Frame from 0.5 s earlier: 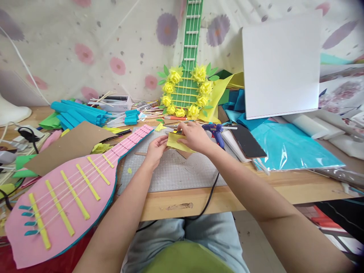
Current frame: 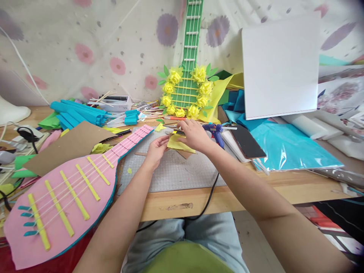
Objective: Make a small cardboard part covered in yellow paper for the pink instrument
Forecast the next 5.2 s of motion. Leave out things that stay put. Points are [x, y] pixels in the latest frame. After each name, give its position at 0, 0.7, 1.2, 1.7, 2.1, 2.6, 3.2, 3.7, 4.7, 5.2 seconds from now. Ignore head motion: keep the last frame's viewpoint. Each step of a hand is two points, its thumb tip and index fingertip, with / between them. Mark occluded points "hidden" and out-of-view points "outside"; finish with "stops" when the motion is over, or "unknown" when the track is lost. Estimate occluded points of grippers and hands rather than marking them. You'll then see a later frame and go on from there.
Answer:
small yellow paper piece: [180, 144] [185, 150] [185, 152] [184, 152] [182, 153] [181, 152] [176, 143] stops
left hand: [171, 143]/[171, 136] [174, 145]/[176, 140] [177, 147]/[177, 144] [174, 149]/[177, 143] [177, 143]/[173, 144] [175, 142]/[173, 143] [170, 137]/[166, 138] [171, 140]/[168, 139] [174, 140]/[172, 140] [175, 140]/[172, 140]
right hand: [179, 137]/[178, 129] [176, 140]/[178, 137] [175, 139]/[179, 138] [175, 143]/[176, 139] [179, 145]/[177, 143] [177, 143]/[177, 141] [178, 140]/[181, 138] [181, 142]/[183, 134] [184, 137]/[184, 137] [183, 136]/[185, 138]

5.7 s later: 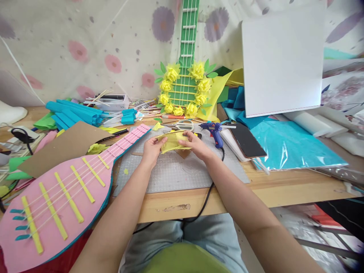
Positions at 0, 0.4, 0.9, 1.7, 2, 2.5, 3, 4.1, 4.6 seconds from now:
small yellow paper piece: [175, 142] [176, 141] [177, 139] [177, 140] [177, 139] [170, 133] [173, 135] [156, 129] [151, 128]
left hand: [170, 138]/[166, 136] [175, 148]/[172, 140] [174, 146]/[170, 139] [175, 147]/[170, 141] [175, 147]/[171, 142] [169, 144]/[172, 141] [173, 145]/[170, 138] [162, 138]/[157, 134] [158, 137]/[152, 134]
right hand: [179, 140]/[181, 136] [180, 145]/[181, 135] [181, 141]/[181, 136] [181, 146]/[180, 139] [181, 142]/[181, 137] [179, 139]/[179, 134] [180, 144]/[180, 134] [191, 129]/[186, 125] [187, 126]/[185, 124]

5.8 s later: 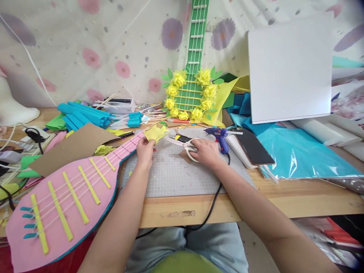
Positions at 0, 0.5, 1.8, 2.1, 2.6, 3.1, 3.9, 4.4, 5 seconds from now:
small yellow paper piece: [155, 133] [158, 138] [162, 140] [161, 139] [148, 130] [144, 130] [145, 131] [147, 131] [176, 138]
white-handled scissors: [186, 147] [184, 149] [182, 151] [183, 149] [177, 149] [174, 151] [175, 150] [182, 146] [196, 138]
left hand: [156, 140]/[152, 137] [156, 144]/[153, 141] [157, 145]/[156, 143] [157, 144]/[155, 141] [156, 136]/[149, 133] [154, 138]/[151, 137] [156, 138]/[153, 137] [155, 139]/[154, 137] [176, 149]/[179, 148]
right hand: [189, 150]/[193, 147] [186, 152]/[189, 148] [186, 154]/[191, 152] [188, 151]/[192, 149] [180, 154]/[184, 152] [176, 155]/[182, 153] [178, 154]/[183, 153] [184, 151]/[189, 149] [181, 144]/[187, 146]

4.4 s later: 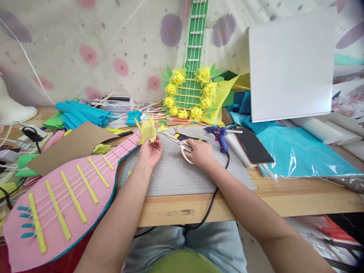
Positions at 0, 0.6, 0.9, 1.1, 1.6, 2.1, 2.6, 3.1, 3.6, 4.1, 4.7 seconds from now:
small yellow paper piece: [146, 130] [175, 137] [179, 136] [179, 136] [179, 137] [173, 142] [173, 142] [171, 143] [170, 143] [167, 145] [167, 146]
white-handled scissors: [181, 145] [200, 136] [204, 137] [201, 137] [203, 138] [194, 137] [192, 135] [193, 138] [189, 142] stops
blue hot glue gun: [219, 135] [219, 135] [219, 135] [219, 135] [219, 135] [219, 135] [219, 135] [219, 135] [218, 132] [183, 136] [171, 137]
left hand: [153, 138]/[153, 136] [175, 148]/[178, 147] [167, 140]/[166, 146] [178, 147]/[176, 143] [174, 150]/[175, 145] [167, 152]/[168, 144] [166, 154]/[169, 146] [161, 153]/[163, 145] [160, 154]/[161, 146] [154, 152]/[157, 144] [157, 150]/[158, 145]
right hand: [183, 150]/[188, 148] [180, 143]/[186, 144] [183, 141]/[192, 141] [182, 142]/[190, 141] [180, 144]/[188, 143] [192, 142]/[195, 141] [193, 138]/[196, 135] [203, 143]/[209, 145] [214, 137]/[219, 137] [183, 141]/[190, 144] [170, 143]/[177, 142]

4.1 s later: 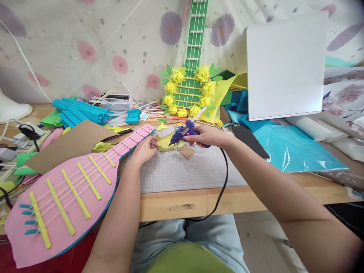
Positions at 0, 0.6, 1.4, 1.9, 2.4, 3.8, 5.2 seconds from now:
small yellow paper piece: [167, 143] [167, 144] [168, 144] [172, 145] [173, 144] [176, 142] [167, 147]
blue hot glue gun: [185, 133] [173, 134] [171, 132] [167, 132] [169, 130] [215, 125] [211, 129]
left hand: [154, 150]/[158, 142] [157, 148]/[158, 143] [158, 148]/[158, 143] [159, 148]/[161, 143] [156, 152]/[166, 145] [171, 156]/[170, 145] [166, 153]/[168, 144]
right hand: [184, 138]/[191, 141] [171, 141]/[177, 139] [171, 139]/[179, 138] [168, 141]/[179, 138] [172, 140]/[183, 136] [208, 126]/[210, 129] [172, 149]/[167, 145]

